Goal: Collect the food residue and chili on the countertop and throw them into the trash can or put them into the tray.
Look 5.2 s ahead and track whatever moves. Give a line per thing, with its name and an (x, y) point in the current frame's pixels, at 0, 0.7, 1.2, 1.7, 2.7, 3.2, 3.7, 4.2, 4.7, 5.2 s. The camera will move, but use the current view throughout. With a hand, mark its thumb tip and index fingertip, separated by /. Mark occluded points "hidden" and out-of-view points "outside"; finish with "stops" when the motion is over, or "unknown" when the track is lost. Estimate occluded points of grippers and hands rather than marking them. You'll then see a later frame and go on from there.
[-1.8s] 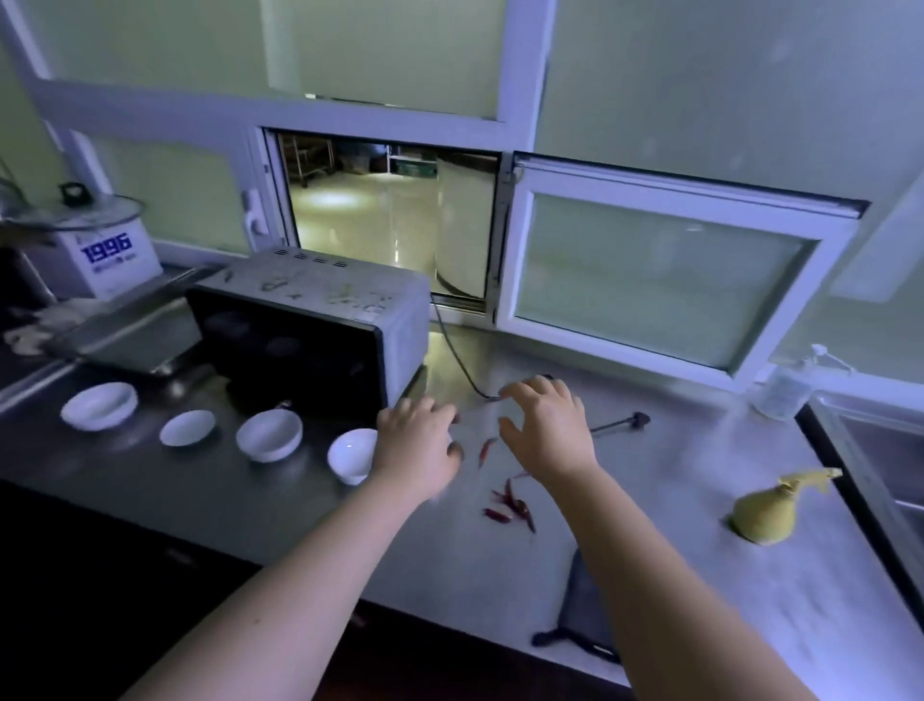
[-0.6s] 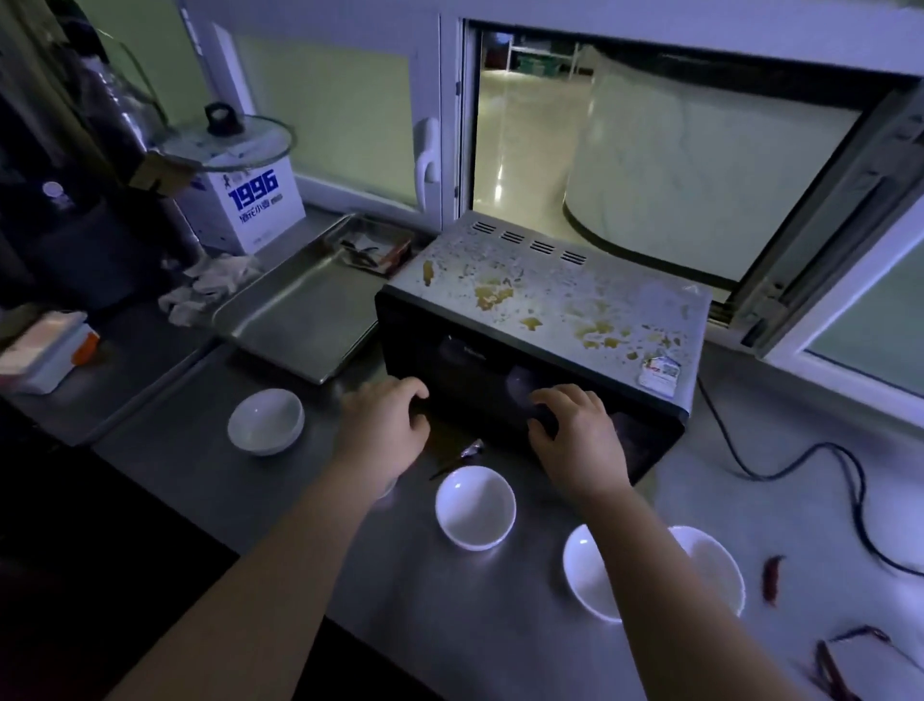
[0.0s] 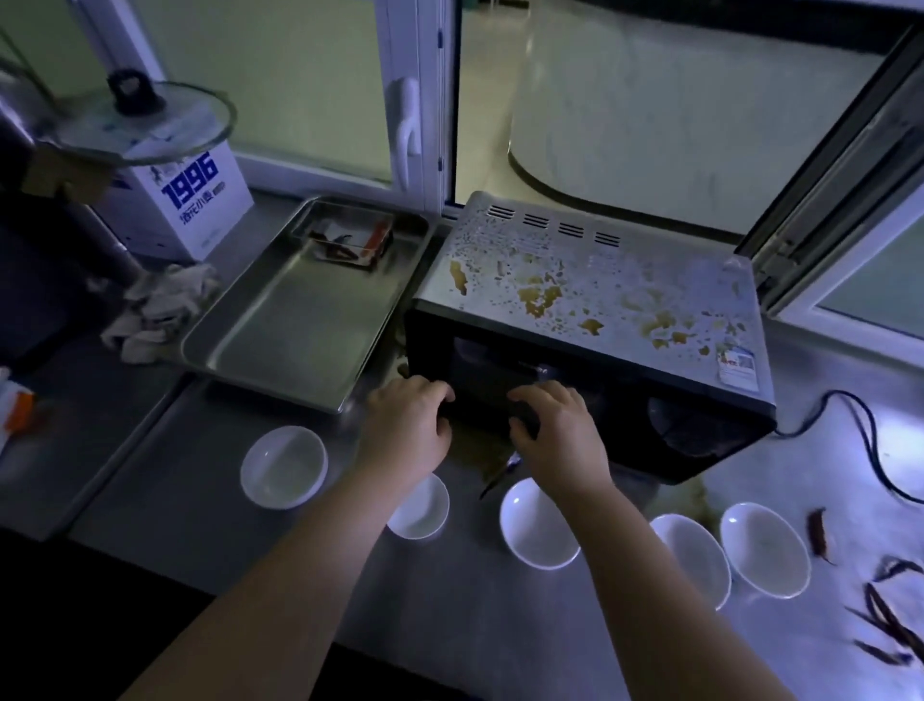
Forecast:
clump of brown food scraps: hidden (408, 337) (408, 337) (412, 362) (417, 353) hidden hidden hidden (454, 458) (439, 449)
small silvery wrapper scrap: (505, 468) (505, 468) (505, 468) (505, 468) (505, 468) (505, 468) (505, 468) (519, 452) (518, 451) (476, 448)
left hand: (437, 424)/(447, 401) (349, 359)/(362, 332) (377, 362)/(391, 322) (403, 385)/(428, 318) (413, 384)/(420, 346) (406, 414)/(396, 403) (412, 419)/(402, 411) (444, 454)/(438, 435) (448, 458)/(441, 443) (443, 439)/(434, 431)
right hand: (519, 420)/(513, 392) (379, 379)/(379, 357) (372, 402)/(382, 388) (394, 409)/(401, 400) (416, 412)/(424, 411) (426, 433)/(431, 423) (439, 449)/(437, 438) (495, 454)/(505, 447) (496, 460)/(509, 443) (472, 463)/(468, 461)

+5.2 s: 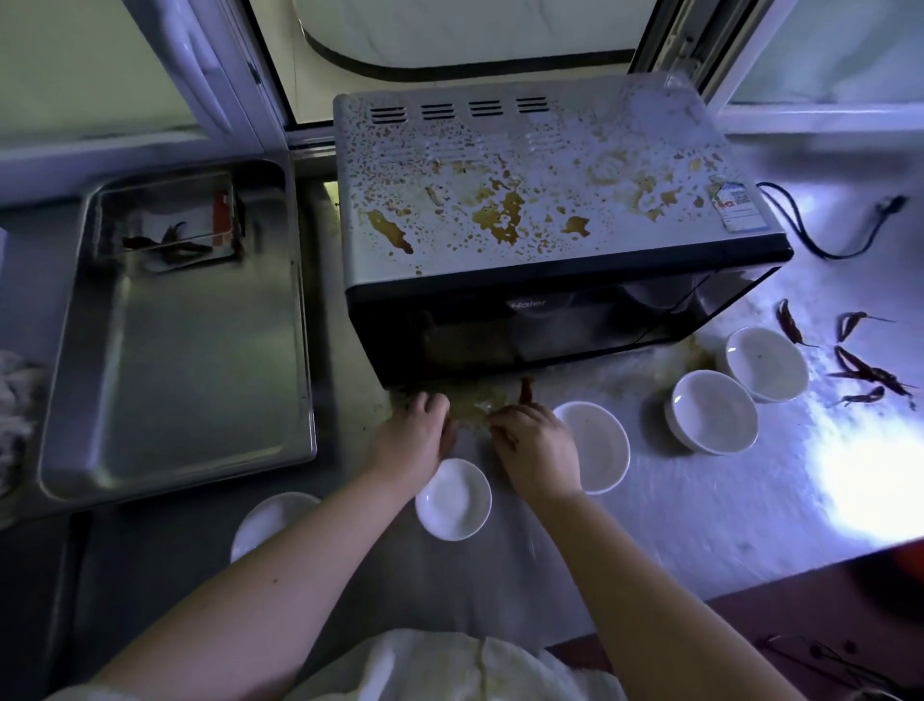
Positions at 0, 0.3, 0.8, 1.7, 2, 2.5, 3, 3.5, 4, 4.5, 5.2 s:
clump of brown food scraps: (449, 434) (456, 436) hidden hidden hidden hidden hidden hidden hidden hidden outside
small silvery wrapper scrap: (487, 411) (490, 416) (634, 533) outside outside outside outside outside outside outside hidden
left hand: (449, 421)/(434, 417) (433, 438)/(435, 422) (601, 521)/(587, 490) outside outside outside outside outside outside outside outside
right hand: (498, 433)/(490, 432) (503, 443)/(499, 429) (639, 563)/(635, 553) outside outside outside outside outside outside outside outside

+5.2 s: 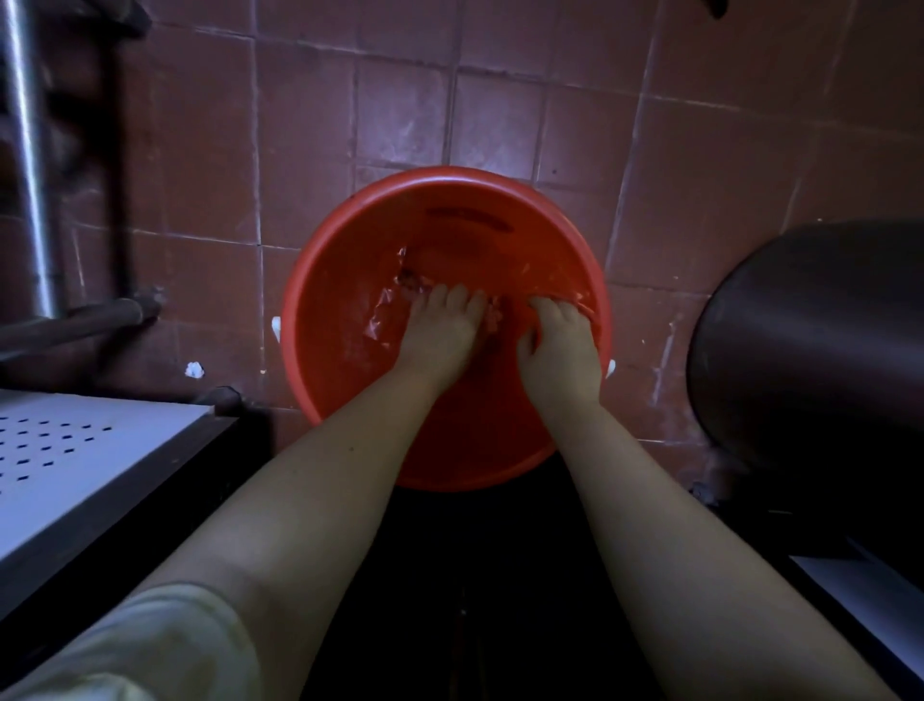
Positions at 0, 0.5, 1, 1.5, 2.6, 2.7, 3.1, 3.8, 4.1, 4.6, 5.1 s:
clump of brown food scraps: (489, 314) (469, 322) (469, 322) (469, 322) hidden hidden hidden hidden hidden hidden hidden
left hand: (482, 320)/(476, 289) (438, 333)/(444, 307) (205, 552)/(192, 411) unknown
right hand: (531, 332)/(528, 301) (500, 348)/(497, 305) (489, 602)/(449, 397) unknown

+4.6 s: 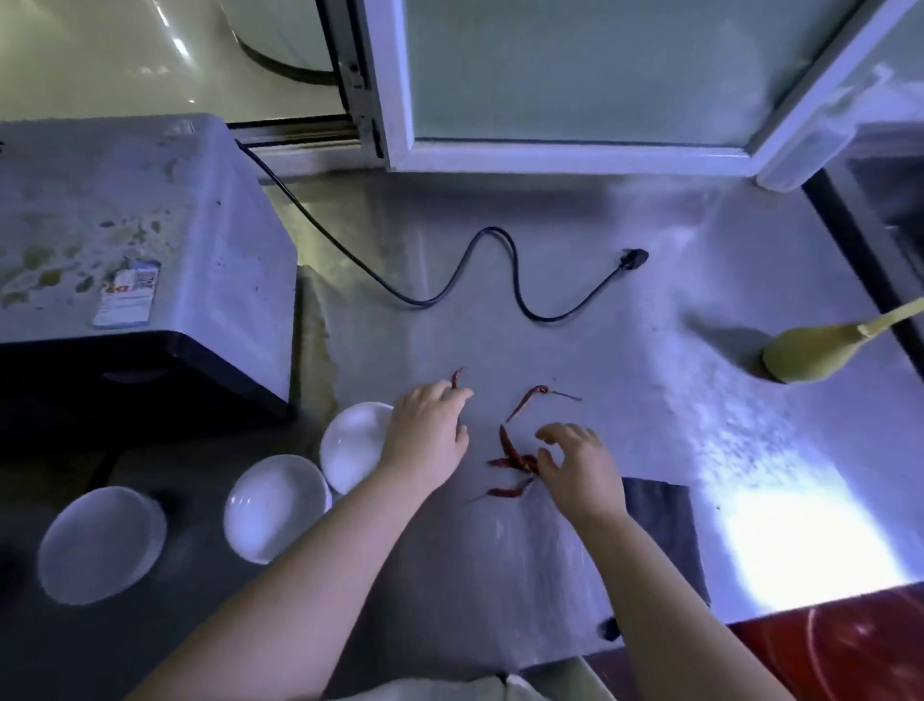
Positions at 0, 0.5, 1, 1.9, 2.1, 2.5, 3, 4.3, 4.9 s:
bunch of dried red chilies: (514, 463) (514, 463) (514, 463) (534, 469) (531, 478) (529, 496) (529, 497) (291, 533) outside
curved dried red chili with long stem: (531, 395) (531, 395) (519, 404) (564, 471) (565, 474) (566, 481) (587, 484) (327, 500) outside
left hand: (457, 426)/(464, 394) (455, 432)/(468, 411) (459, 425)/(479, 402) (527, 503)/(522, 442) (518, 513)/(511, 469) (490, 517)/(499, 501) (491, 521)/(497, 503) (279, 560)/(259, 563) outside
right hand: (546, 450)/(540, 433) (557, 404)/(546, 380) (542, 407)/(535, 403) (592, 486)/(574, 464) (584, 477)/(575, 469) (581, 484)/(572, 472) (608, 486)/(591, 471) (340, 497)/(331, 495) outside

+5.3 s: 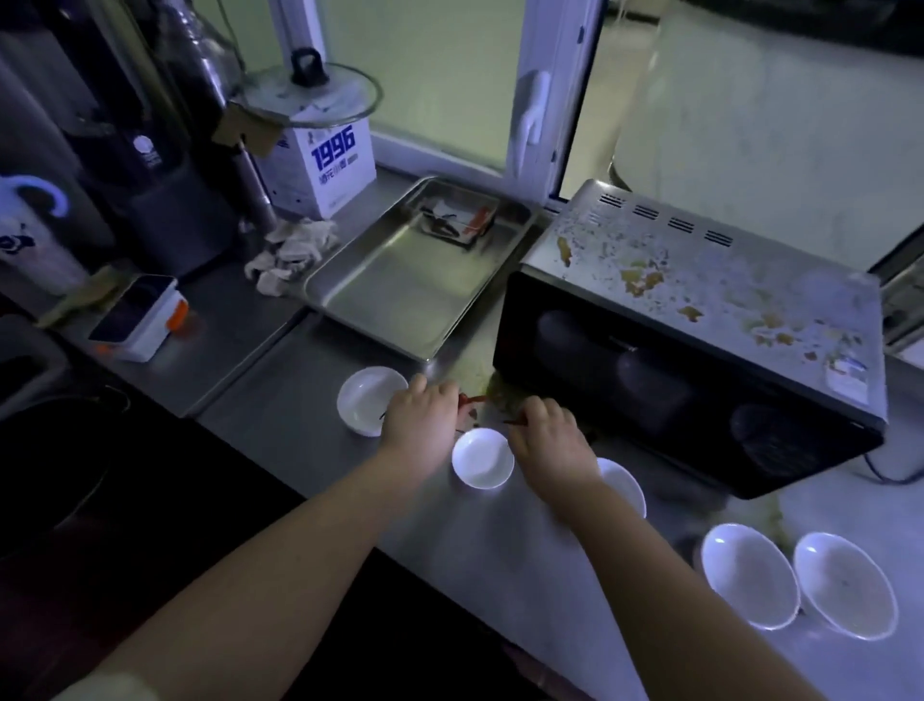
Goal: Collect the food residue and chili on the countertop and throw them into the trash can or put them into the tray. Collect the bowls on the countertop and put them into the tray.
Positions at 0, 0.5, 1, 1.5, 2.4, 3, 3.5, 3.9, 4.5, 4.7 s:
bunch of dried red chilies: (468, 402) (443, 327) (415, 300) (425, 267) (472, 225) (452, 220) (450, 214) (447, 217) stops
curved dried red chili with long stem: (514, 422) (482, 330) (423, 290) (422, 230) (478, 199) (464, 196) (455, 207) hidden hidden hidden
left hand: (448, 429)/(435, 422) (434, 330)/(420, 323) (399, 275)/(393, 273) (406, 241)/(401, 242) (464, 206)/(459, 202) (449, 202)/(446, 194) (438, 196)/(441, 189) (428, 191)/(442, 178) (347, 335)/(362, 328) (342, 372)/(355, 358)
right hand: (516, 425)/(528, 416) (484, 343)/(491, 332) (422, 289)/(430, 294) (421, 229)/(425, 235) (476, 201)/(477, 207) (468, 201)/(467, 199) (456, 207)/(460, 203) (440, 206)/(444, 193) (374, 378)/(395, 365) (369, 408)/(400, 395)

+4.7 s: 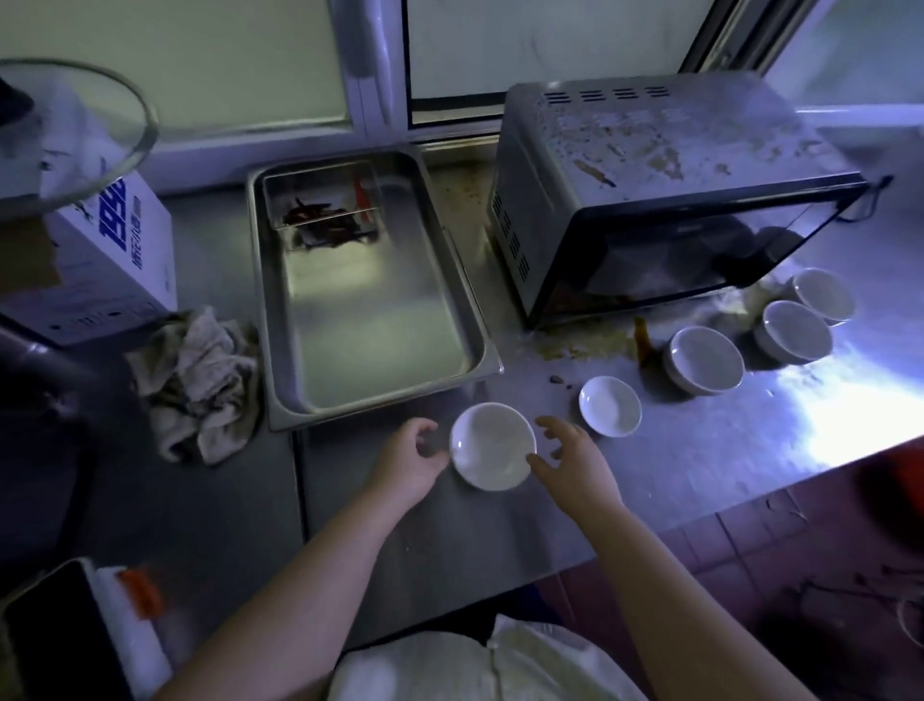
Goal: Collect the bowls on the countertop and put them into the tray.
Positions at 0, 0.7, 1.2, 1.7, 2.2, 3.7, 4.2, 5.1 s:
white bowl: (492, 445) (496, 424) (563, 396) (491, 333) (333, 280) (316, 262) stops
small shallow white dish: (609, 406) (609, 406) (609, 408) (590, 363) (506, 298) (382, 248) stops
left hand: (451, 454)/(437, 429) (474, 447)/(457, 424) (544, 416)/(525, 396) (476, 359)/(470, 340) (326, 300)/(317, 295) (329, 294)/(321, 288) (460, 383)/(466, 360) (698, 378)/(689, 388)
right hand: (530, 458)/(533, 422) (533, 429)/(529, 411) (636, 406)/(640, 386) (620, 367)/(619, 352) (536, 304)/(536, 303) (406, 270)/(405, 255) (533, 372)/(523, 350) (806, 377)/(802, 359)

